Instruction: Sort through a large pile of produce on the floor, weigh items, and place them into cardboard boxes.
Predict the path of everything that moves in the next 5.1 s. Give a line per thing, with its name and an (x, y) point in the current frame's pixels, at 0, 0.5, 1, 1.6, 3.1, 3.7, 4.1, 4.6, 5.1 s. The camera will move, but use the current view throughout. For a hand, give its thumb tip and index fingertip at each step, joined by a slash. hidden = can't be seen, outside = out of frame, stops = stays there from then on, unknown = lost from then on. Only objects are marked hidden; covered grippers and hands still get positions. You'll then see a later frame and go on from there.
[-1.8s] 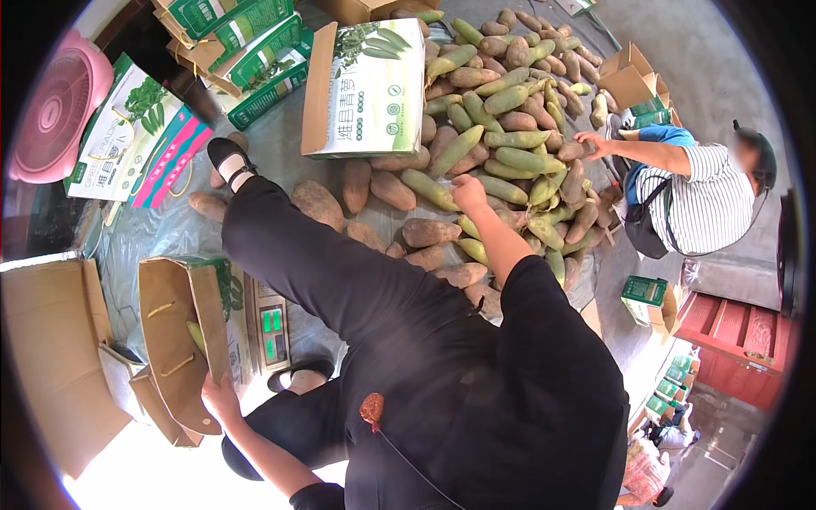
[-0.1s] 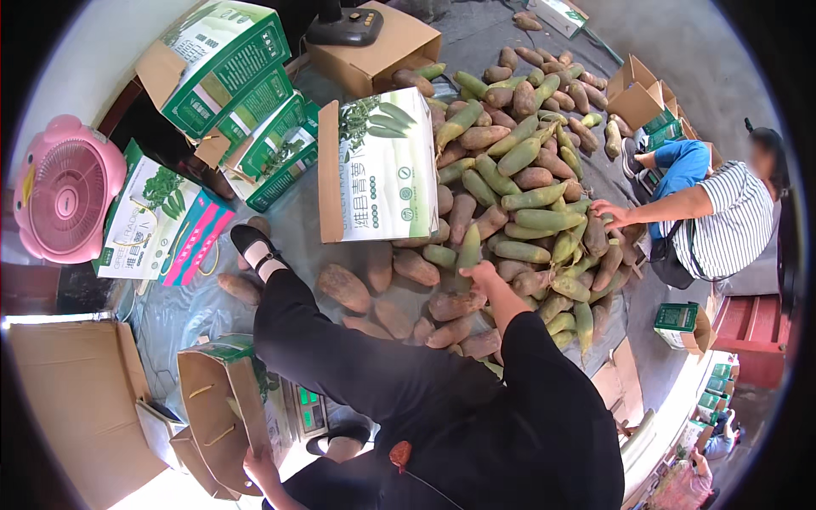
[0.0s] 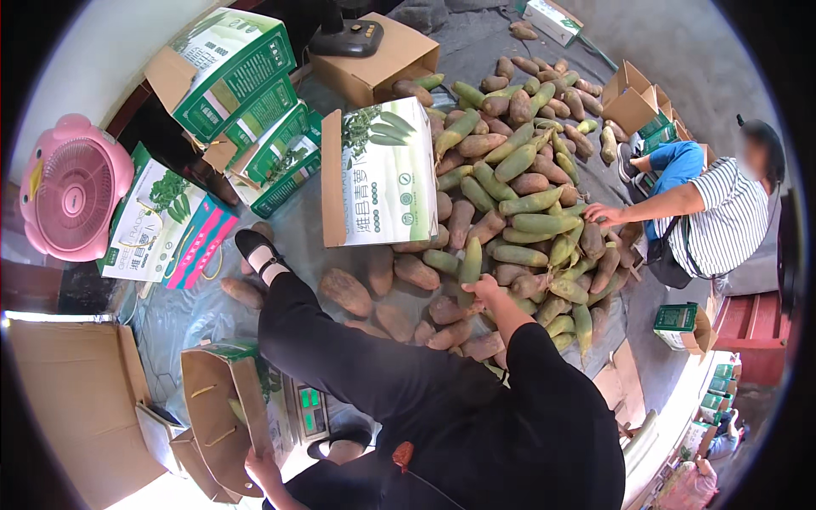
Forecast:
green radish: (471, 265) (422, 208) (171, 266) (203, 414) hidden (248, 418) (248, 418) (248, 418) hidden
long green radish with thin root: hidden hidden hidden hidden hidden hidden (509, 235) (254, 244) (239, 411)
right hand: (462, 286)/(471, 278) (424, 250)/(429, 223) (212, 327)/(177, 288) (213, 404)/(189, 404) (496, 256)/(492, 247) (513, 265)/(508, 256) (498, 260)/(494, 236) (246, 288)/(223, 233) (235, 324)/(225, 307)

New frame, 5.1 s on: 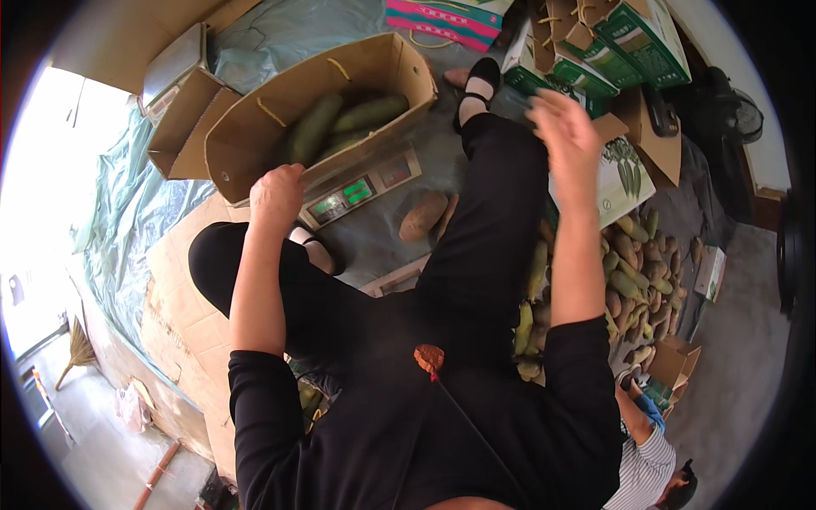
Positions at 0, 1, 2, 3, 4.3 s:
green and white carton with yellow handles: (321, 121) (337, 123) (334, 114) (300, 115) (335, 116)
long green radish: (538, 270) (537, 266) hidden (527, 269) (508, 268)
left hand: (301, 184)/(299, 179) (303, 171)/(300, 154) (288, 142)/(288, 134) (308, 146)/(310, 132) (288, 156)/(288, 148)
right hand: (541, 111)/(543, 93) (526, 287)/(531, 283) (527, 259)/(544, 238) (517, 302)/(526, 293) (513, 278)/(524, 261)

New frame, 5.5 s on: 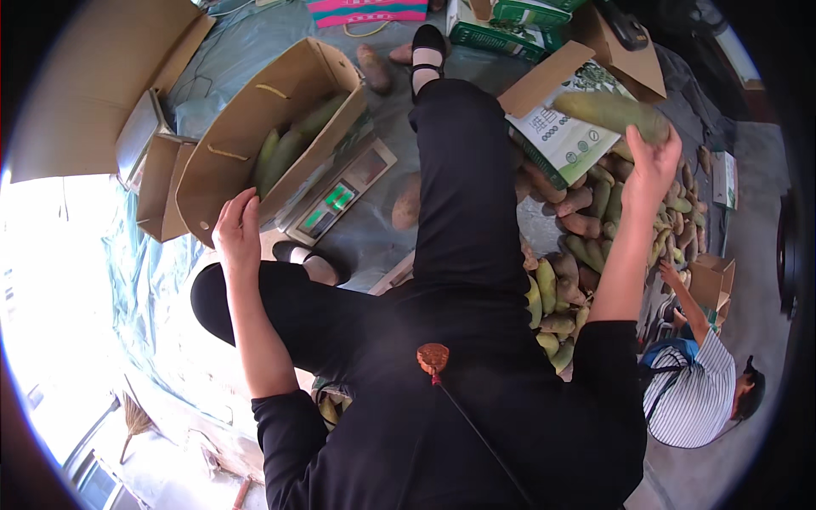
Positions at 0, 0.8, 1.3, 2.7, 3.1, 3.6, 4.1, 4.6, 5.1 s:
long green radish: (609, 115) (269, 100) (293, 113) stops
left hand: (253, 198)/(252, 191) (261, 201)/(260, 194) (250, 193)/(250, 187) (243, 195)/(245, 188) (245, 193)/(246, 187) (191, 213)/(186, 203) (205, 221)/(201, 235) (212, 214)/(207, 219) (190, 198)/(180, 189)
right hand: (633, 127)/(657, 116) (265, 112)/(259, 73) (583, 165)/(587, 151) (512, 247)/(507, 246) (509, 242)/(504, 242) (533, 193)/(532, 184) (395, 46)/(411, 45) (347, 64)/(381, 58) (555, 151)/(560, 153)

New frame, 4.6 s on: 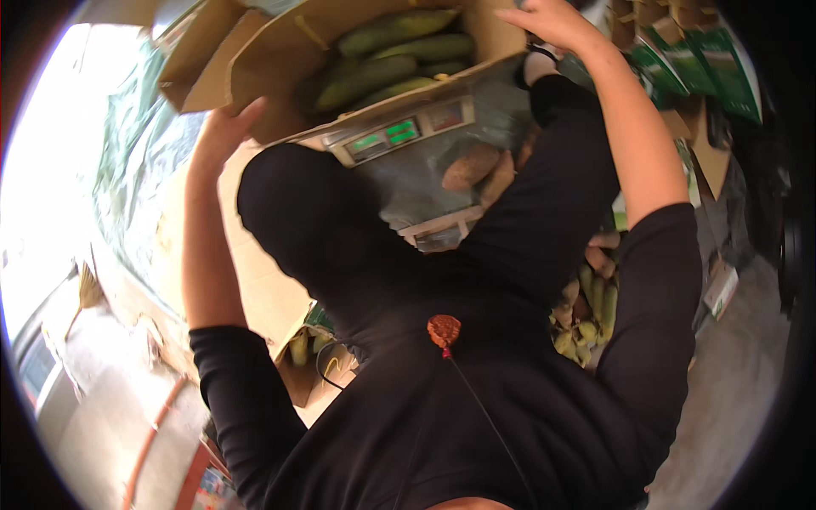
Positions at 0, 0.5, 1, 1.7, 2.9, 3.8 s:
yellow-green radish: (552, 298) (552, 298) (545, 285) (534, 292) (665, 157) (242, 348)
left hand: (260, 103)/(248, 106) (246, 76)/(234, 62) (293, 88)/(281, 74) (260, 98)/(252, 86) (274, 84)/(267, 72) (226, 89)/(208, 84)
right hand: (503, 15)/(533, 29) (630, 200)/(630, 202) (536, 295)/(538, 294) (526, 283)/(528, 280) (708, 206)/(712, 201) (505, 6)/(514, 7)

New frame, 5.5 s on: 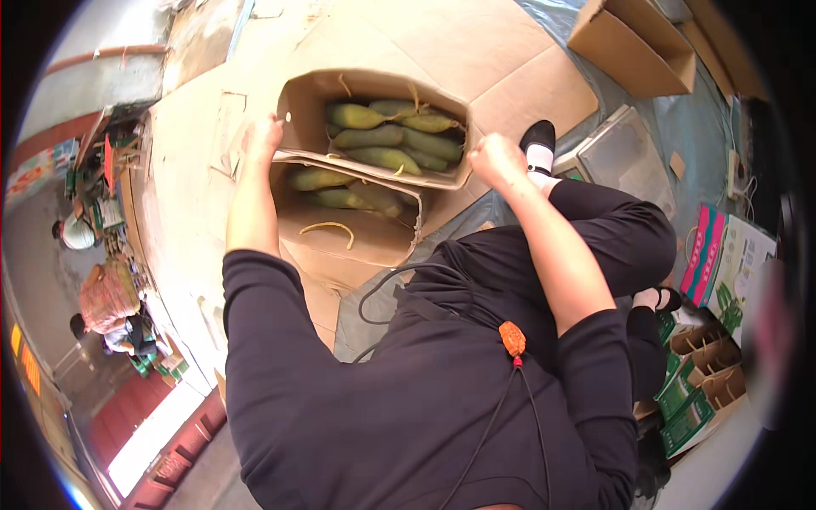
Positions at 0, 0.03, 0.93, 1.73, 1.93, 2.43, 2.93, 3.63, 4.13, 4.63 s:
green and white carton with yellow handles: (374, 127) (360, 138) (353, 148) (353, 148) hidden hidden hidden hidden hidden hidden
green and white carton with yellow handles: (614, 408) (614, 408) (614, 408) (614, 408) (614, 408) (609, 399) (598, 389) (600, 432) (662, 436) (728, 317)
left hand: (278, 123)/(265, 124) (268, 138)/(256, 138) (284, 230)/(280, 232) (564, 93)/(571, 75) (659, 159)/(669, 153) (639, 250)/(649, 249) (633, 230)/(640, 229) (642, 238)/(649, 241) (658, 240)/(668, 239) (713, 170)/(720, 155)
right hand: (470, 152)/(478, 152) (453, 163)/(464, 162) (394, 236)/(394, 234) (703, 250)/(710, 230) (700, 365)/(706, 361) (610, 360)/(611, 356) (616, 336)/(617, 334) (580, 436)/(579, 434) (639, 467)/(645, 468) (723, 273)/(720, 269)

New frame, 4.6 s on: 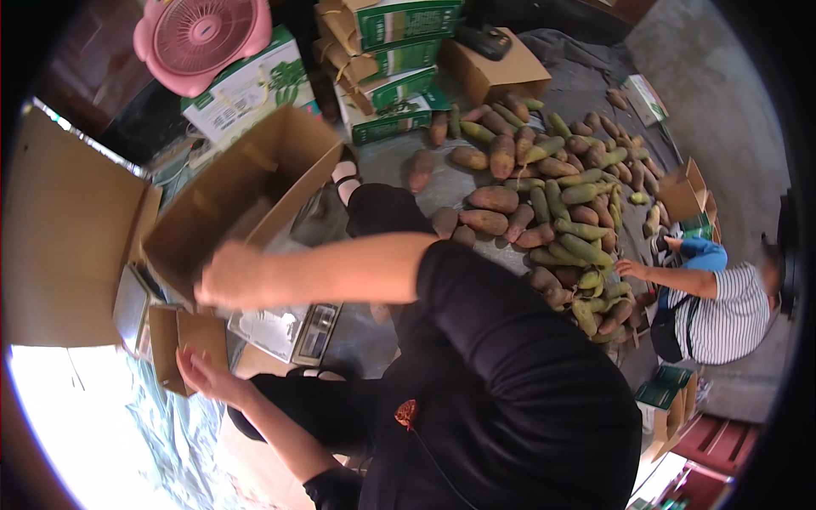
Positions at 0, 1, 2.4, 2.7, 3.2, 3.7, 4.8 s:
green and white carton with yellow handles: (242, 204) (259, 273) (234, 233) stops
left hand: (192, 358)/(180, 351) (251, 316)/(239, 307) (382, 392)/(421, 371) (413, 401)/(405, 396) (393, 379)/(392, 366) (361, 379)/(358, 362) (328, 382)/(325, 344)
right hand: (220, 296)/(223, 293) (444, 204)/(441, 200) (457, 285)/(460, 287) (444, 296)/(447, 297) stops

